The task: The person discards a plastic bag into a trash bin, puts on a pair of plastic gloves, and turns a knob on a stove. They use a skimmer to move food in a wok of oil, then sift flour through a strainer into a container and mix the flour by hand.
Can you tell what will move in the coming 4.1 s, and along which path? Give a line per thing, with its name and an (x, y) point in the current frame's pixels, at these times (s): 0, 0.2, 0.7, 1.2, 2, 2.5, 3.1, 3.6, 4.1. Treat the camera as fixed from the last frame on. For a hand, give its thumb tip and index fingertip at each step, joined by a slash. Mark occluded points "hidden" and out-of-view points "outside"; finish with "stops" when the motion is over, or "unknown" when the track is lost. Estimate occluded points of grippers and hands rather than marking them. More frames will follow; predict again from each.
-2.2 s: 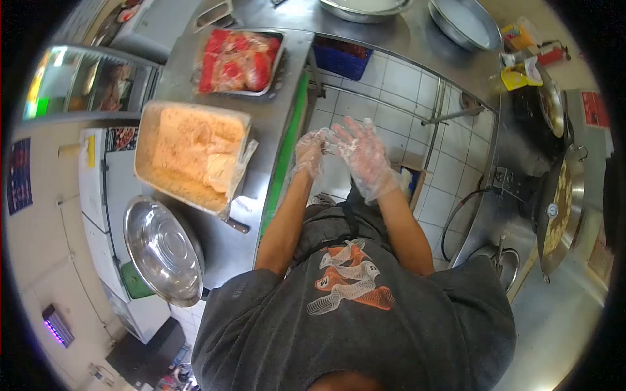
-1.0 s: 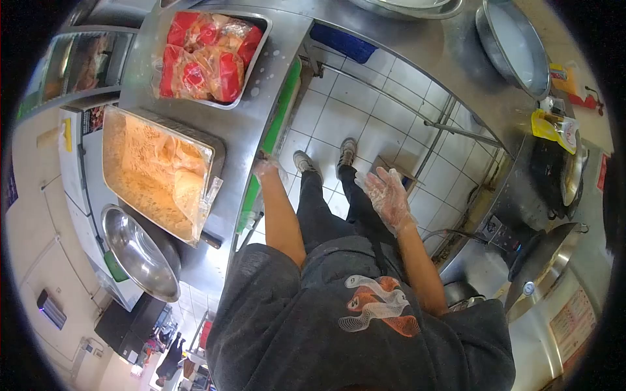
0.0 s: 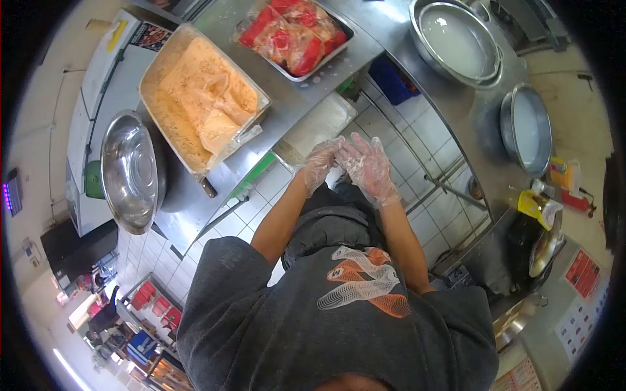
left hand: (338, 139)/(342, 142) (328, 132)/(329, 135) (332, 132)/(331, 136) (337, 125)/(334, 126) (333, 119)/(331, 123) (324, 131)/(323, 131) (310, 134)/(302, 128) (304, 125)/(310, 127) (300, 129)/(312, 130)
right hand: (379, 140)/(354, 135) (364, 132)/(337, 130) (362, 134)/(340, 129) (362, 136)/(337, 134) (380, 135)/(355, 126) (351, 139)/(337, 135) (359, 137)/(348, 135) (342, 114)/(333, 108) (358, 140)/(361, 137)

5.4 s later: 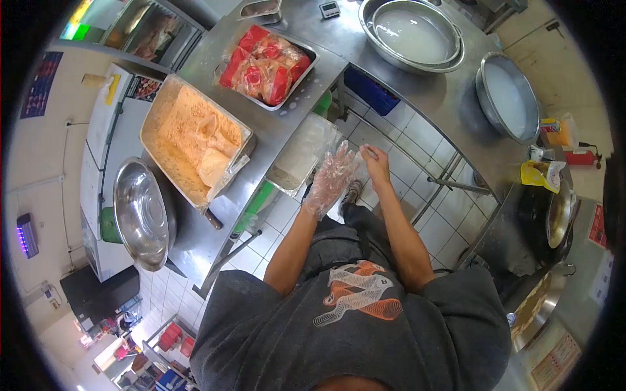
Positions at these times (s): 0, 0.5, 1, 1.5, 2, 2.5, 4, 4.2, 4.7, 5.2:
rectangular tray of white flour: (303, 152) (303, 152) (303, 152) (303, 152) (303, 152) (303, 152) (304, 146) (305, 137) hidden hidden
left hand: (326, 154)/(345, 147) (336, 155)/(356, 149) (348, 161)/(367, 157) (362, 165)/(355, 153) (348, 163)/(362, 161) (285, 180)/(294, 166) (271, 174)/(272, 178) (266, 162)/(267, 165) (268, 161)/(269, 160) (308, 169)/(318, 169)
right hand: (361, 150)/(363, 149) (363, 157)/(361, 157) (369, 152)/(368, 151) (360, 161)/(359, 161) (377, 141)/(377, 144) (313, 150)/(315, 148) (324, 108)/(324, 113) (328, 91)/(327, 96) (366, 147)/(357, 152) (342, 125)/(334, 119)

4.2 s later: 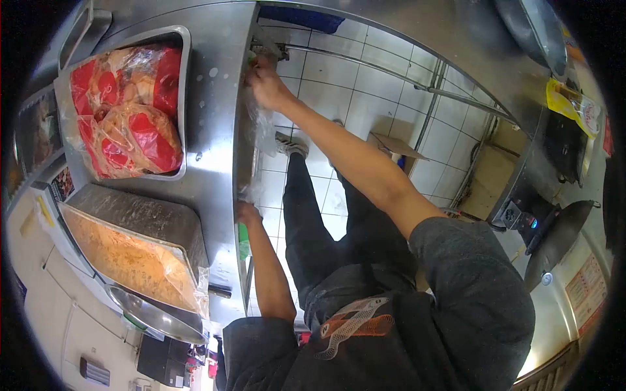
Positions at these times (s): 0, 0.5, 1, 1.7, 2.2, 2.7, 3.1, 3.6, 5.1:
empty flour-stained plastic bag: (142, 228) (142, 228) (142, 228) (142, 228) (142, 228) (156, 239) (153, 247) (135, 282) (206, 347)
left hand: (224, 201)/(228, 198) (225, 194)/(226, 187) (286, 226)/(296, 202) (286, 305)/(289, 290) (257, 329)/(254, 318) (245, 344)/(236, 334) (254, 341)/(248, 334) (255, 340)/(252, 334) (286, 324)/(288, 321)
right hand: (245, 67)/(247, 72) (345, 116)/(332, 124) (328, 249)/(293, 197) (327, 270)/(335, 251) (201, 335)/(189, 333) (145, 254)/(136, 263) (145, 260)/(142, 260) (109, 298)/(107, 296) (186, 345)/(185, 343)

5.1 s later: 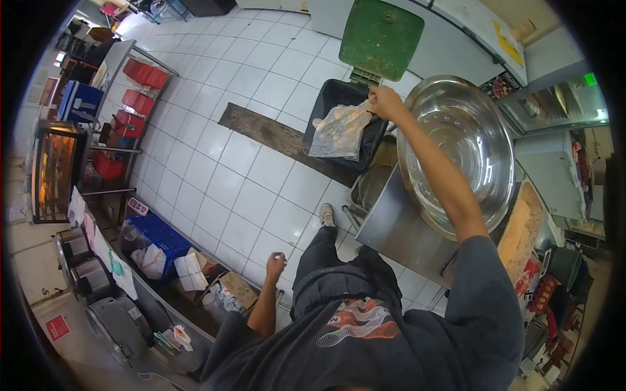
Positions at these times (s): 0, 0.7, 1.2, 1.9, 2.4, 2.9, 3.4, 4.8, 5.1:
empty flour-stained plastic bag: (341, 130) (347, 121) (359, 126) hidden hidden hidden (347, 139) stops
plastic bag of orange seasoned flour: (488, 275) (488, 275) (488, 275) (488, 275) (495, 275) (513, 286) (473, 287) (434, 258) (444, 245)
left hand: (283, 254)/(283, 255) (307, 173)/(298, 167) (357, 146)/(348, 133) (339, 170)/(324, 160) (327, 267)/(323, 264) (348, 256)/(344, 248) (451, 295)/(462, 273) (435, 270)/(441, 252) (443, 257)/(440, 248)
right hand: (371, 97)/(371, 96) (362, 216)/(358, 198) (410, 284)/(408, 281) (482, 318)/(495, 319) (507, 296)/(508, 293) (529, 297)/(532, 291) (494, 290)/(496, 286) (395, 324)/(389, 321) (427, 319)/(422, 317)

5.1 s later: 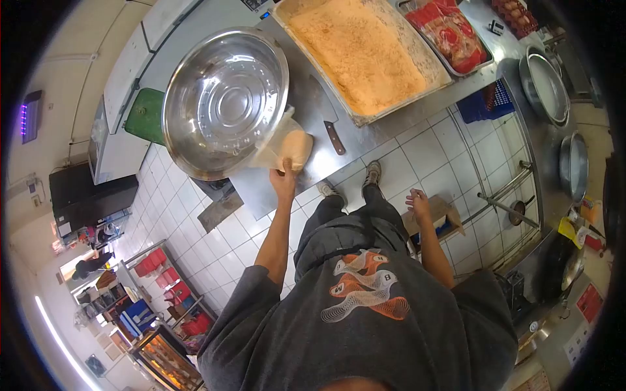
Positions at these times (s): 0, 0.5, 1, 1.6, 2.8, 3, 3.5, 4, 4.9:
left hand: (288, 160)/(285, 156) (295, 151)/(281, 147) (276, 258)/(272, 261) (252, 306)/(254, 307) (179, 262)/(182, 266) (152, 225)/(156, 228) (123, 172)/(127, 175) (123, 128)/(126, 130) outside
right hand: (412, 189)/(410, 190) (408, 199)/(407, 202) (401, 226)/(397, 230) (343, 165)/(345, 166) (188, 177)/(196, 172) (187, 203)/(193, 206) (160, 151)/(162, 154) (156, 95)/(156, 101) outside

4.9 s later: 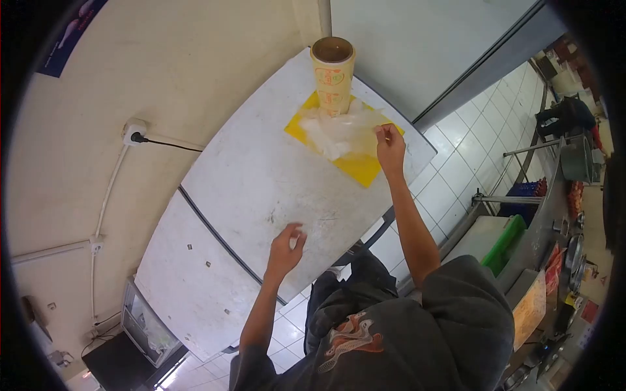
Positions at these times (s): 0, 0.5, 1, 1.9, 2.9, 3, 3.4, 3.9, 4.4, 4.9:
clean clear plastic glove: (354, 129) (314, 200) (323, 223) (328, 288) (333, 248) (336, 259) (340, 248) (286, 281) (235, 315) (226, 324)
left hand: (305, 236)/(300, 225) (318, 206)/(308, 198) (327, 250)/(329, 246) (303, 279)/(304, 277) (329, 287)/(327, 283) (327, 287)/(325, 284) (332, 287)/(333, 285) (309, 302)/(303, 295) (256, 336)/(248, 336) (248, 337)/(243, 336)
right hand: (378, 128)/(379, 131) (346, 222)/(346, 218) (350, 222)/(350, 217) (307, 290)/(305, 277) (336, 255)/(331, 251) (330, 272)/(323, 257) (346, 252)/(336, 232) (286, 273)/(272, 251) (221, 299)/(218, 303) (210, 323)/(203, 316)

